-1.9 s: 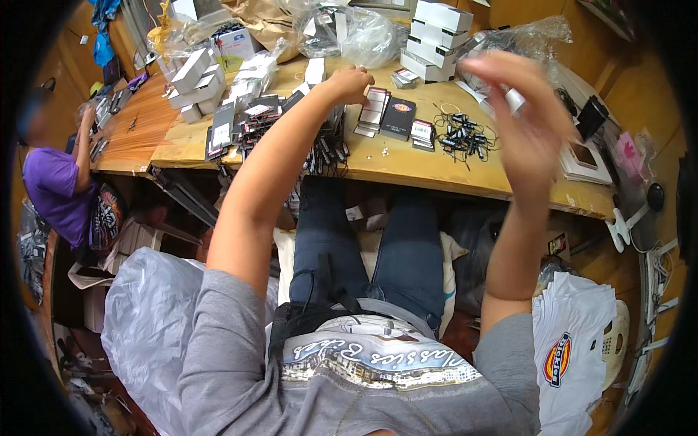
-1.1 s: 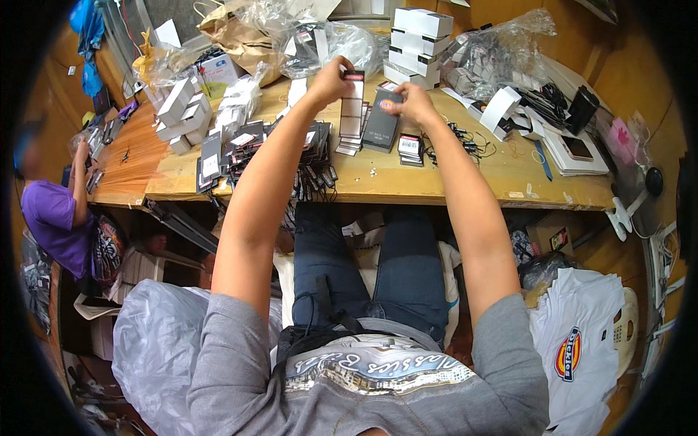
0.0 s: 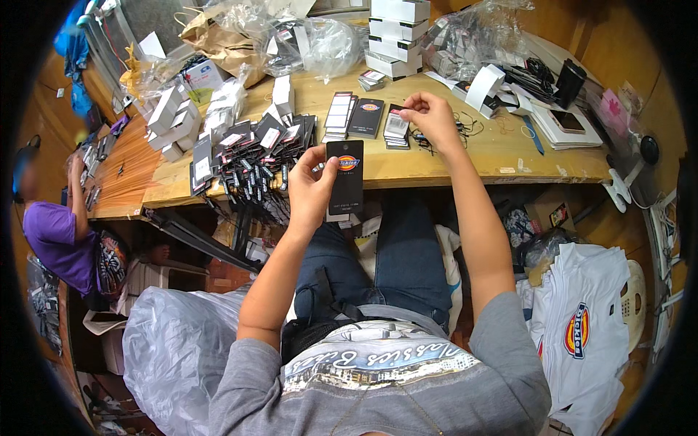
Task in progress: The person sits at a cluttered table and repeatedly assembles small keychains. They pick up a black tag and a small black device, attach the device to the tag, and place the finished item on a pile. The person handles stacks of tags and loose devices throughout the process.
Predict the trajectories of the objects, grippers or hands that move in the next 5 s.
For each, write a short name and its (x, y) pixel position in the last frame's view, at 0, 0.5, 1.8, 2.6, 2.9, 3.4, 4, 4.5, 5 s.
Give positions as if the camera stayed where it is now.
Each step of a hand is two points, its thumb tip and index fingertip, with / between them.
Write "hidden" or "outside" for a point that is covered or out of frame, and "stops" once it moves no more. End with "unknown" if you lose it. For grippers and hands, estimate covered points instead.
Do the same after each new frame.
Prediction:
black logo hang tag: (345, 178) (363, 212) (359, 258) (367, 240) (356, 243) (357, 224) (372, 224) (378, 222) (376, 231)
long white label tag: (337, 218) (356, 237) hidden (373, 260) (355, 260) hidden hidden hidden hidden
small barcode tag: (397, 122) (366, 195) (367, 248) (369, 225) (366, 226) (375, 227) (381, 228) hidden hidden
black cord with plastic seal: hidden (420, 136) (399, 214) (418, 215) (386, 222) hidden hidden hidden hidden
left hand: (337, 159)/(336, 151) (360, 186)/(356, 176) (361, 241)/(361, 231) (361, 215)/(353, 207) (361, 218)/(348, 206) (370, 228)/(360, 216) (369, 236)/(371, 213) (362, 238)/(371, 214) (357, 231)/(372, 212)
right hand: (400, 117)/(405, 110) (423, 132)/(425, 128) (444, 206)/(444, 203) (422, 212)/(419, 203) (389, 226)/(393, 224) (387, 228)/(392, 228) (391, 218)/(394, 219) (392, 227)/(400, 225) (391, 226)/(399, 224)

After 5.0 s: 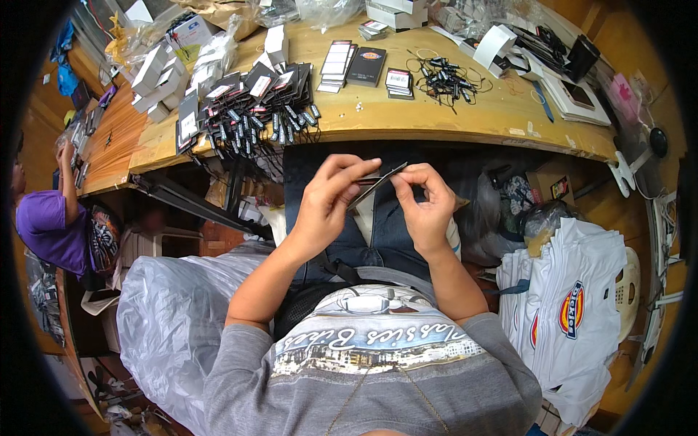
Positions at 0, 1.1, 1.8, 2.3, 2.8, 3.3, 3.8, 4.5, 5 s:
black logo hang tag: (376, 185) (366, 200) (364, 185) (370, 215) (370, 216) (379, 197) (397, 169) (376, 175) (219, 60)
long white label tag: hidden hidden (350, 182) hidden hidden hidden hidden (384, 160) hidden
small barcode tag: hidden hidden (379, 190) hidden hidden hidden hidden (370, 189) (229, 98)
black cord with plastic seal: hidden hidden (390, 195) (393, 191) (387, 196) (401, 163) (412, 143) (371, 207) (274, 148)
left hand: (356, 185)/(373, 164) (362, 195)/(367, 189) (317, 162)/(318, 164) (370, 184)/(379, 176) (373, 190)/(370, 182) (385, 173)/(375, 151) (411, 177)/(409, 152) (367, 167)/(381, 174) (210, 71)/(202, 66)
right hand: (394, 180)/(402, 179) (380, 199)/(391, 193) (398, 200)/(393, 191) (403, 191)/(402, 181) (399, 195)/(396, 187) (409, 166)/(416, 166) (413, 147)/(416, 149) (383, 210)/(387, 206) (307, 199)/(297, 196)

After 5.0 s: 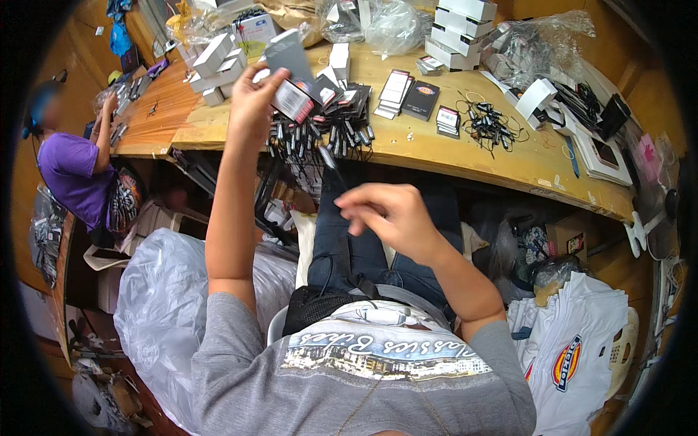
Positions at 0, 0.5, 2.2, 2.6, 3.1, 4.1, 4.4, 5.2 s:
black logo hang tag: (290, 63) (327, 90) hidden hidden hidden hidden hidden hidden
black logo hang tag: (421, 99) (421, 99) (419, 111) (421, 112) (414, 116) (396, 228) (395, 221) (399, 195)
long white label tag: (394, 88) (394, 88) (398, 140) (398, 144) (389, 145) (368, 244) (371, 245) hidden
small barcode tag: (292, 101) (323, 99) hidden hidden hidden hidden hidden hidden
small barcode tag: (448, 118) hidden (442, 92) (430, 89) (426, 91) (410, 219) (405, 203) (414, 204)
black cord with plastic seal: hidden hidden hidden hidden (487, 67) (449, 201) hidden hidden
left hand: (282, 72)/(273, 64) (334, 56)/(326, 41) (422, 79)/(418, 75) (424, 82)/(421, 76) (417, 83)/(418, 79) (409, 210)/(411, 205) (402, 196)/(399, 195) (410, 199)/(404, 185)
right hand: (354, 210)/(346, 205) (412, 102)/(411, 98) (448, 83)/(453, 79) (465, 108)/(471, 106) (493, 53)/(485, 50) (517, 193)/(511, 191) (505, 187)/(498, 183) (426, 204)/(430, 203)

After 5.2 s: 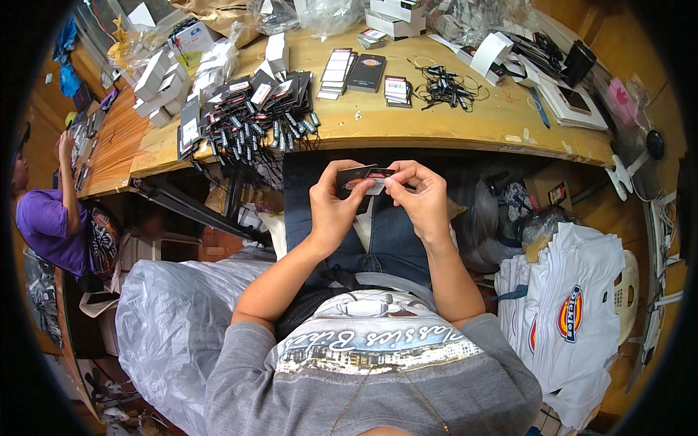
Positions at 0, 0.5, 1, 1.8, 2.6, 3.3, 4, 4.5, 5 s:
black logo hang tag: (358, 178) (369, 180) (377, 178) (373, 190) (377, 197) (344, 223) (352, 200) (381, 208) (372, 208)
small barcode tag: (374, 184) (381, 182) hidden hidden hidden hidden (352, 208) (377, 210) hidden
black cord with plastic seal: hidden hidden hidden hidden hidden hidden (397, 205) (396, 196) (388, 193)
left hand: (369, 180)/(359, 168) (367, 189)/(369, 168) (360, 196)/(369, 169) (360, 195)/(363, 186) (357, 213)/(368, 201) (358, 202)/(357, 199) (324, 166)/(326, 166) (371, 195)/(377, 182) (377, 197)/(375, 182)
right hand: (387, 183)/(391, 181) (391, 179)/(397, 178) (390, 185)/(396, 182) (384, 198)/(393, 196) (378, 206)/(390, 204) (363, 215)/(373, 204) (398, 211)/(390, 203) (404, 199)/(401, 191) (398, 192)/(397, 190)

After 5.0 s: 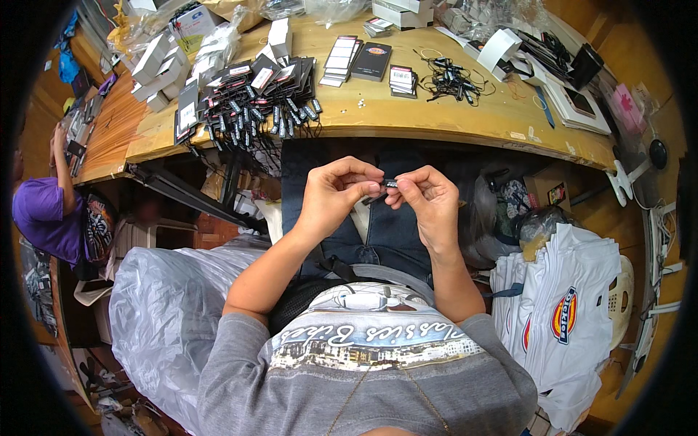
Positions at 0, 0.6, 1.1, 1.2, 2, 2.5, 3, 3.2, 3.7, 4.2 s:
black logo hang tag: (373, 198) (372, 203) (392, 198) (396, 195) (379, 181) hidden hidden hidden hidden hidden
black logo hang tag: (371, 61) (371, 61) (371, 61) (371, 61) (371, 61) (371, 61) (371, 61) (368, 58) (377, 18) (361, 43)
long white label tag: (341, 54) (341, 54) (341, 54) (341, 54) (341, 54) (341, 54) (341, 54) (340, 53) (350, 22) (332, 81)
small barcode tag: hidden hidden (396, 183) (403, 180) (380, 176) hidden hidden hidden hidden hidden
black cord with plastic seal: (389, 184) (389, 186) (411, 151) (416, 148) (404, 146) hidden hidden hidden hidden hidden
left hand: (378, 188)/(377, 172) (380, 183)/(375, 163) (396, 176)/(398, 165) (401, 177)/(402, 169) (371, 172)/(382, 161) (227, 61)/(237, 63) (330, 64)/(341, 31) (340, 63)/(345, 36) (356, 6)/outside (358, 24)/(356, 22)
right hand: (401, 183)/(400, 181) (399, 184)/(399, 183) (416, 154)/(419, 157) (418, 148)/(423, 152) (408, 147)/(414, 147) (242, 149)/(239, 132) (371, 65)/(383, 42) (373, 68)/(384, 41) (384, 8)/(386, 0) (408, 76)/(411, 64)

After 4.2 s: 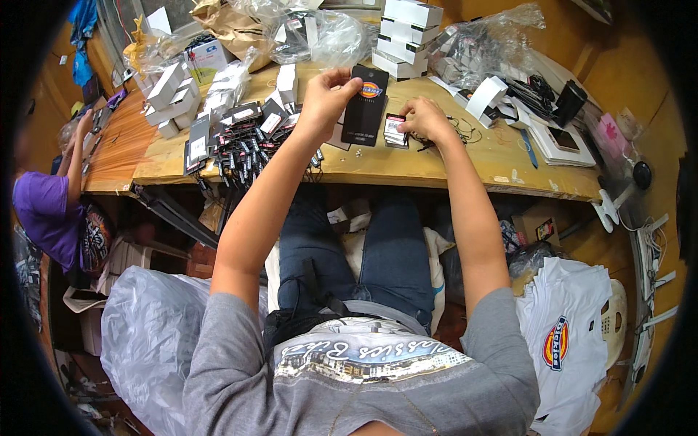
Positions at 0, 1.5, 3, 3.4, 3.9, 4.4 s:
black logo hang tag: (364, 106) (402, 142) (357, 201) (369, 206) (374, 208) (385, 207)
long white label tag: (338, 136) (374, 162) hidden hidden (349, 206) hidden
small barcode tag: (395, 129) (413, 120) (379, 203) (380, 206) (377, 214) (380, 217)
black cord with plastic seal: hidden (450, 86) (391, 199) hidden hidden hidden
left hand: (361, 79)/(359, 75) (404, 112)/(405, 103) (371, 202)/(352, 184) (369, 209)/(364, 197) (358, 211)/(355, 192) (358, 221)/(372, 202)
right hand: (403, 126)/(406, 114) (455, 74)/(451, 67) (391, 202)/(396, 203) (390, 205)/(395, 204) (388, 214)/(394, 212) (392, 212)/(397, 210)

